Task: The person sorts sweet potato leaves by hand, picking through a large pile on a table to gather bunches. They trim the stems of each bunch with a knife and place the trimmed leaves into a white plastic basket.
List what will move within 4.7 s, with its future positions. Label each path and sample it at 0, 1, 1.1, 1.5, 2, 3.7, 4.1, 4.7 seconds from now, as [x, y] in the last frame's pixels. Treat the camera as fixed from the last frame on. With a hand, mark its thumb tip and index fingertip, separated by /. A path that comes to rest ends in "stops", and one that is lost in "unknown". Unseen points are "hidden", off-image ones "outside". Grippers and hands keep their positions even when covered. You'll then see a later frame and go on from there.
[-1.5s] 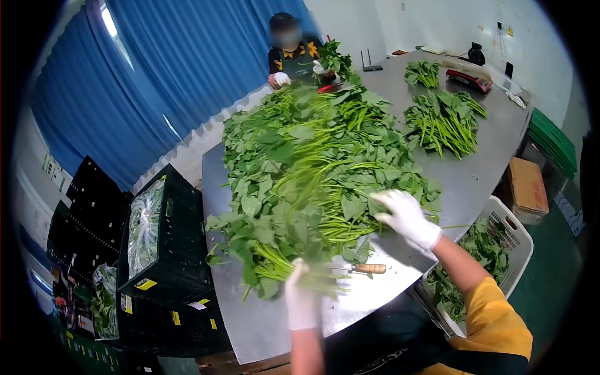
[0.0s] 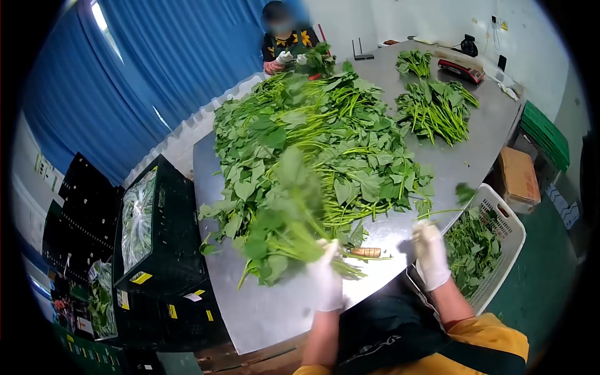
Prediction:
bunch of sweet potato leaves: [291, 230] [265, 249] [260, 249] [247, 254] [327, 173] [239, 247] [232, 265] [259, 263]
left hand: [337, 247]/[331, 243] [288, 259]/[291, 259] [288, 266]/[289, 263] [279, 264]/[279, 260] [368, 209]/[358, 194] [274, 264]/[270, 260] [270, 269]/[264, 263] [279, 268]/[281, 266]
right hand: [421, 231]/[416, 222] [365, 159]/[365, 147] [369, 155]/[365, 148] [442, 136]/[432, 129] [393, 163]/[379, 160] [331, 98]/[361, 87] [390, 89]/[385, 74] [346, 204]/[342, 183]

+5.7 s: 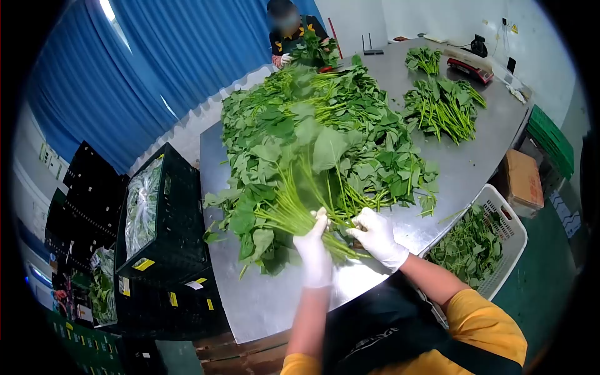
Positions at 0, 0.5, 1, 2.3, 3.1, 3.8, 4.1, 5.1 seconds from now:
bunch of sweet potato leaves: [291, 208] [322, 208] [254, 237] [313, 211] [295, 211] [306, 219] [323, 215] [276, 235]
left hand: [324, 217]/[316, 212] [364, 231]/[352, 224] [290, 237]/[282, 233] [355, 232]/[343, 223] [338, 225]/[329, 219] [349, 239]/[343, 234] [361, 243]/[360, 231] [312, 238]/[304, 231]
right hand: [349, 231]/[355, 224] [361, 218]/[350, 221] [449, 267]/[459, 246] [357, 229]/[353, 225] [451, 254]/[454, 245] [383, 226]/[378, 224] [377, 248]/[367, 251] [364, 195]/[367, 190]

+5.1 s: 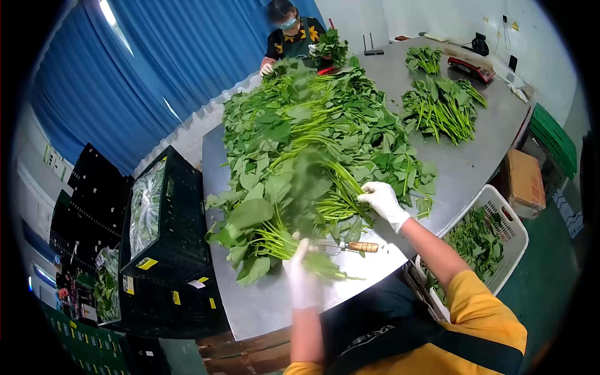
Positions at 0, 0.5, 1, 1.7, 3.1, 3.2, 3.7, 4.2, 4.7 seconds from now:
bunch of sweet potato leaves: [270, 236] [317, 216] [265, 238] [277, 233] [309, 228] [304, 230] [289, 240] [287, 232] [252, 249]
left hand: [304, 239]/[297, 233] [362, 239]/[351, 225] [304, 245]/[304, 236] [317, 248]/[311, 239] [349, 252]/[344, 241] [345, 254]/[344, 243] [340, 256]/[342, 245] [337, 248]/[325, 236] [290, 252]/[280, 245]
right hand: [359, 197]/[361, 192] [365, 240]/[370, 236] [411, 226]/[411, 224] [426, 223]/[420, 217] [356, 254]/[360, 250] [355, 252]/[355, 244] [399, 228]/[392, 232] [420, 213]/[402, 200] [428, 205]/[419, 203]

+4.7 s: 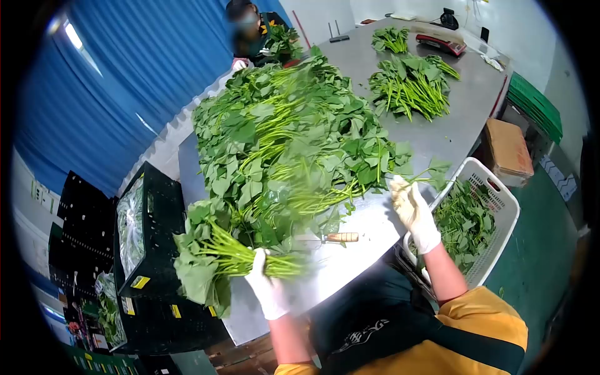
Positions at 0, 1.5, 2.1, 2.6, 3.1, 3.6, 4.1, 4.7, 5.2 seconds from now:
bunch of sweet potato leaves: [228, 255] [241, 254] [252, 250] [269, 236] [311, 200] [296, 206] [286, 213] [308, 214] [256, 245]
left hand: [265, 253]/[255, 247] [289, 265]/[276, 255] [298, 260]/[291, 254] [315, 247]/[302, 237] [345, 229]/[335, 215] [335, 229]/[326, 219] [325, 236]/[320, 226] [348, 243]/[337, 226] [292, 264]/[282, 251]
right hand: [403, 188]/[393, 187] [415, 143]/[403, 145] [425, 147]/[414, 144] [402, 184]/[392, 182] [366, 245]/[364, 238] [368, 229]/[365, 228] [386, 216]/[378, 210] [347, 254]/[345, 251] [430, 116]/[428, 107]

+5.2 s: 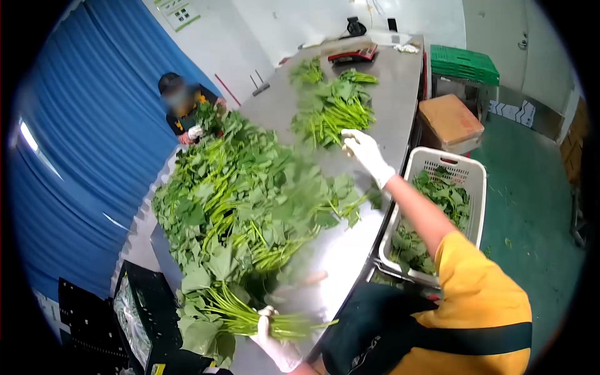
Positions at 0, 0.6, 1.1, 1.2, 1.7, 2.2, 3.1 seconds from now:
bunch of sweet potato leaves: [230, 311] [234, 310] [249, 290] [251, 288] [270, 275] [249, 349] [353, 299]
knife with wooden handle: [305, 281] [305, 281] [305, 281] [305, 281] [305, 281] [305, 281] [431, 208]
left hand: [266, 318]/[255, 310] [259, 309]/[256, 304] [292, 292]/[280, 286] [295, 289]/[283, 283] [297, 306]/[287, 299] [283, 341]/[282, 334] [348, 262]/[347, 258]
right hand: [345, 140]/[342, 132] [417, 192]/[416, 168] [325, 270]/[300, 240] [311, 309]/[285, 286] [308, 306]/[305, 304] [288, 289]/[268, 278] [427, 216]/[431, 211]

